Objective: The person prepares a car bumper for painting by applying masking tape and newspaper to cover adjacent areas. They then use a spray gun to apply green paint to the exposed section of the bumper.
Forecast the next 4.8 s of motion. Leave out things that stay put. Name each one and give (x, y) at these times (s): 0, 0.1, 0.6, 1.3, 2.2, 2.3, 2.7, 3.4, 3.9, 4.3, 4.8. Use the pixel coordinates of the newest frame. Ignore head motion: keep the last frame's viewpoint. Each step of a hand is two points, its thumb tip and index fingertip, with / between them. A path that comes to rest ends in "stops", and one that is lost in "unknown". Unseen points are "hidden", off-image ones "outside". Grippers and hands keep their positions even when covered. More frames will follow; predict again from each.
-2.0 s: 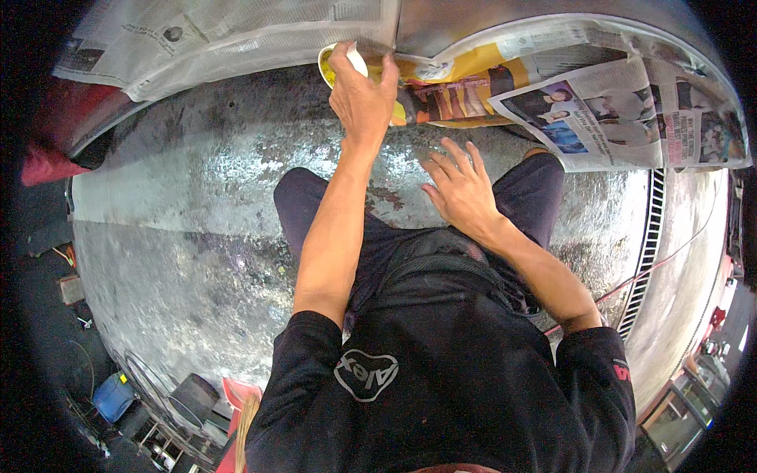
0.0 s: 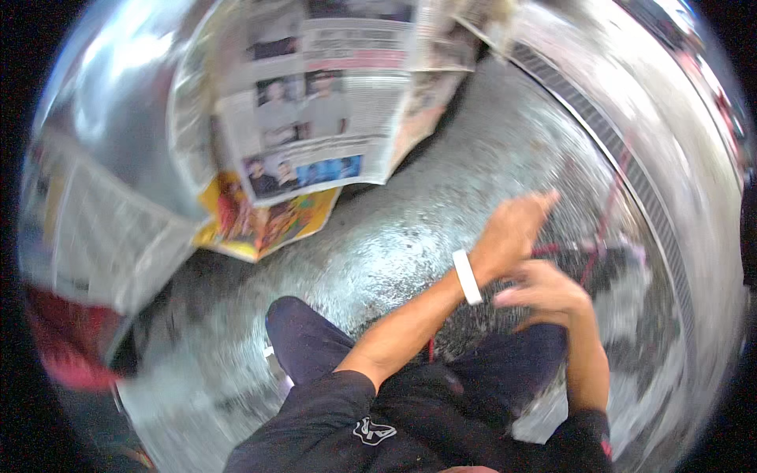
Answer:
roll of white masking tape: (467, 277) (452, 297) (406, 377) (276, 383) (101, 222) (99, 219) (97, 219) (173, 299) (224, 397) (232, 390) (240, 383)
metal spray gun with paint cup: (625, 254) (625, 254) (608, 248) (627, 207) (205, 426) (190, 432) (135, 398) hidden hidden hidden hidden
red air hose: (546, 250) (546, 250) (461, 279) (477, 316) (103, 425) (91, 419) (103, 418) (166, 423) (189, 418) stops
left hand: (533, 216)/(538, 186) (509, 243)/(512, 214) (427, 317)/(420, 309) (194, 284)/(201, 283) (67, 140)/(72, 146) (66, 138)/(72, 142) (60, 136)/(65, 141) (153, 203)/(163, 208) (230, 329)/(253, 323) (249, 329)/(265, 320) (265, 324)/(285, 314)
right hand: (507, 258)/(498, 251) (604, 228)/(597, 227) (595, 229)/(587, 233) (601, 190)/(592, 192) (378, 319)/(406, 255) (365, 333)/(386, 268) (295, 325)/(320, 271) (144, 315)/(184, 259) (117, 315)/(146, 273) (125, 316)/(154, 274) (129, 312)/(164, 278)

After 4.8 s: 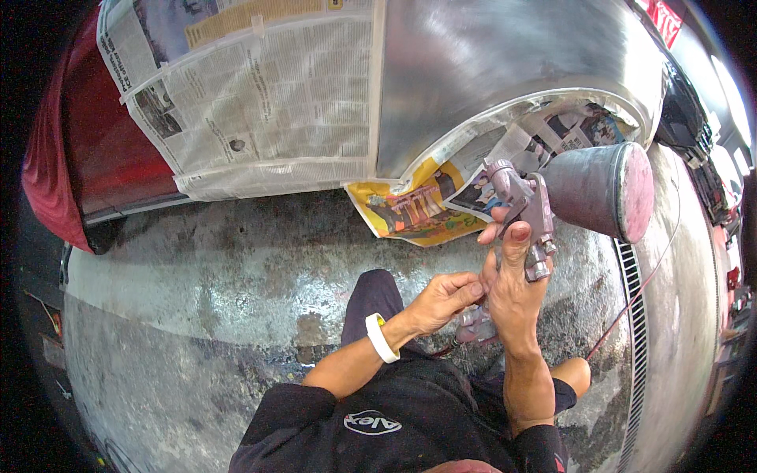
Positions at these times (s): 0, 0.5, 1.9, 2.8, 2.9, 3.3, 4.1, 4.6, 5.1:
roll of white masking tape: (381, 337) (380, 336) (380, 336) (347, 347) (346, 350) (348, 348) (351, 344) stops
metal spray gun with paint cup: (537, 205) (533, 203) (530, 198) (488, 156) (510, 153) (533, 117) (486, 57) outside (433, 15)
red air hose: (442, 351) (440, 349) (442, 344) (437, 344) (438, 344) (426, 342) (425, 348) (401, 323) (447, 331)
left hand: (478, 290)/(490, 289) (480, 293)/(490, 287) (475, 286)/(490, 281) (395, 304)/(391, 298) (394, 309)/(391, 302) (395, 306)/(392, 303) stops
right hand: (522, 224)/(496, 215) (514, 224)/(496, 215) (502, 220)/(491, 208) (465, 185)/(451, 183) (487, 180)/(471, 183) (505, 138)/(480, 156) (452, 73)/(446, 106) outside/(418, 5) (364, 47)/(412, 55)

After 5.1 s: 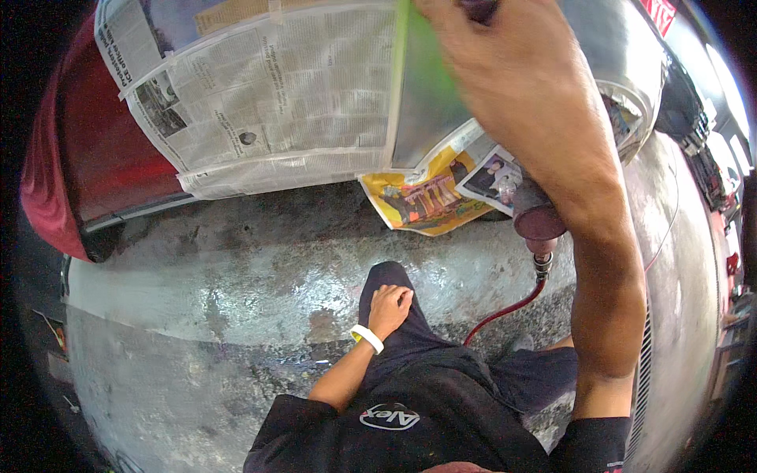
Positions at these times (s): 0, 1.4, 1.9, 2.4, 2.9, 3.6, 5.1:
roll of white masking tape: (367, 338) (356, 349) (356, 348) (357, 345) (363, 341) (373, 334) (345, 260)
metal spray gun with paint cup: (479, 9) (395, 232) (404, 227) (401, 219) (592, 92) hidden (713, 106)
red air hose: (502, 312) (494, 352) (499, 342) (566, 392) (535, 347) (632, 302) (588, 347)
left hand: (410, 294)/(408, 294) (399, 301)/(398, 300) (399, 302)/(397, 300) (402, 299)/(400, 298) (404, 296)/(401, 295) (414, 294)/(412, 292) (421, 178)/(419, 169)
right hand: (413, 34)/(453, 45) (374, 265)/(381, 254) (376, 249)/(385, 239) (385, 254)/(393, 243) (395, 161)/(426, 151) unknown

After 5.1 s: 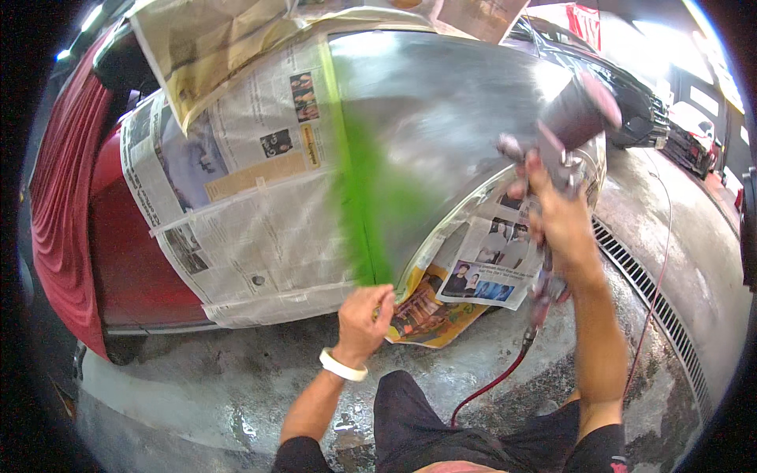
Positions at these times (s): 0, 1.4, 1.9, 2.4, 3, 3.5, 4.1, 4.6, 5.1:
roll of white masking tape: (343, 365) (407, 441) (426, 376) (479, 297) (422, 229) (358, 59) (270, 22) stops
metal spray gun with paint cup: (552, 151) (569, 367) (571, 359) (571, 359) (571, 359) (571, 359) hidden hidden hidden
red air hose: (491, 384) (448, 382) (454, 371) stops
left hand: (391, 297)/(388, 290) (447, 408)/(451, 411) (454, 330)/(458, 329) (500, 275)/(507, 265) (436, 274)/(442, 258) (373, 83)/(376, 46) (310, 19)/(295, 20) (309, 21)/(294, 22) (313, 23)/(300, 25)
right hand: (531, 158)/(522, 175) (555, 364)/(548, 368) (531, 333)/(526, 345) (512, 293)/(467, 295) (441, 250)/(435, 209) (489, 46)/(482, 50) (430, 19)/(429, 20) stops

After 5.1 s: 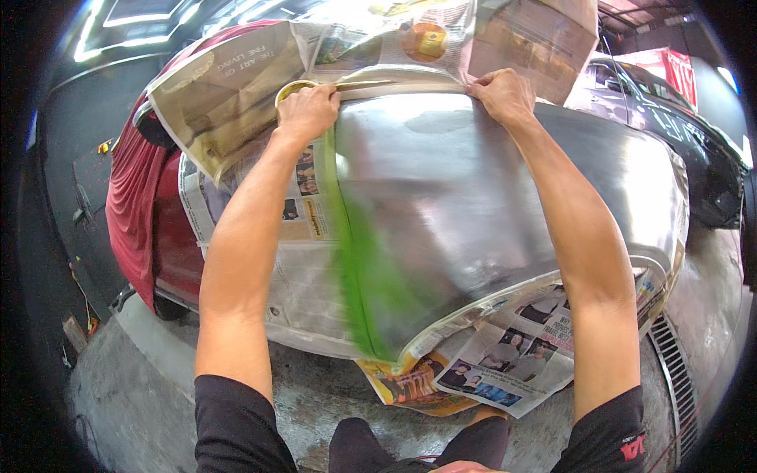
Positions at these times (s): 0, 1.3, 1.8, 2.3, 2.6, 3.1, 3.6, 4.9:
roll of white masking tape: (297, 97) (302, 96) (302, 92) (273, 131) (273, 118) (309, 78) (325, 65) (210, 228)
left hand: (337, 94)/(330, 93) (340, 96)/(335, 95) (333, 100)/(334, 97) (309, 130)/(310, 119) (306, 122)/(317, 94) (334, 97)/(336, 99) (334, 92)/(335, 94) (248, 241)/(243, 236)
right hand: (468, 88)/(476, 85) (397, 88)/(404, 86) (360, 82)/(358, 84) (348, 89)/(348, 90) (369, 90)/(376, 87) (461, 85)/(460, 86) (469, 85)/(469, 89) (473, 88)/(471, 86)

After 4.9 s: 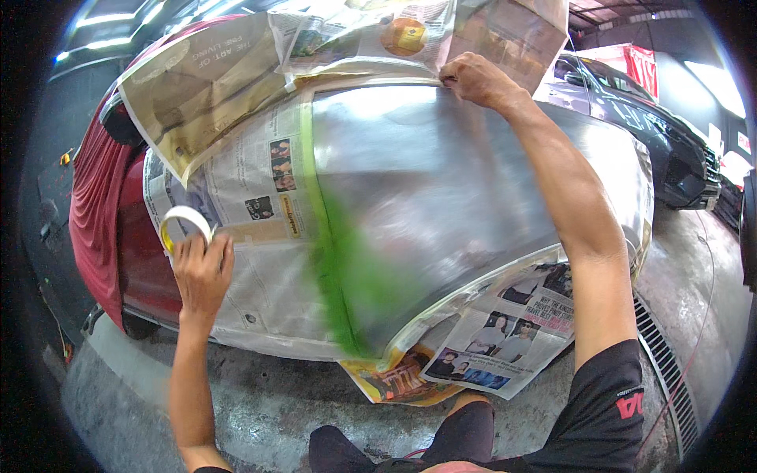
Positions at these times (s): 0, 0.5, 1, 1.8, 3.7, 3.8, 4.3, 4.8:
roll of white masking tape: (186, 232) (251, 378) (342, 371) (453, 468) (115, 318) (110, 308) (121, 281) (164, 447)
metal spray gun with paint cup: hidden hidden (554, 472) (554, 472) outside outside outside outside
red air hose: (414, 453) (414, 453) (414, 453) (414, 453) (126, 336) (115, 349) (117, 279) (117, 270)
left hand: (226, 243)/(221, 238) (268, 387)/(253, 369) (336, 381)/(349, 368) (518, 437)/(521, 418) (332, 189)/(374, 200) (319, 186)/(361, 195) (322, 159)/(377, 169) (275, 441)/(292, 441)
right hand: (451, 81)/(447, 79) (358, 81)/(365, 81) (348, 366)/(350, 363) (538, 457)/(517, 457) (305, 27)/(324, 82) (291, 27)/(310, 80) (313, 13)/(331, 57) (345, 9)/(357, 51)

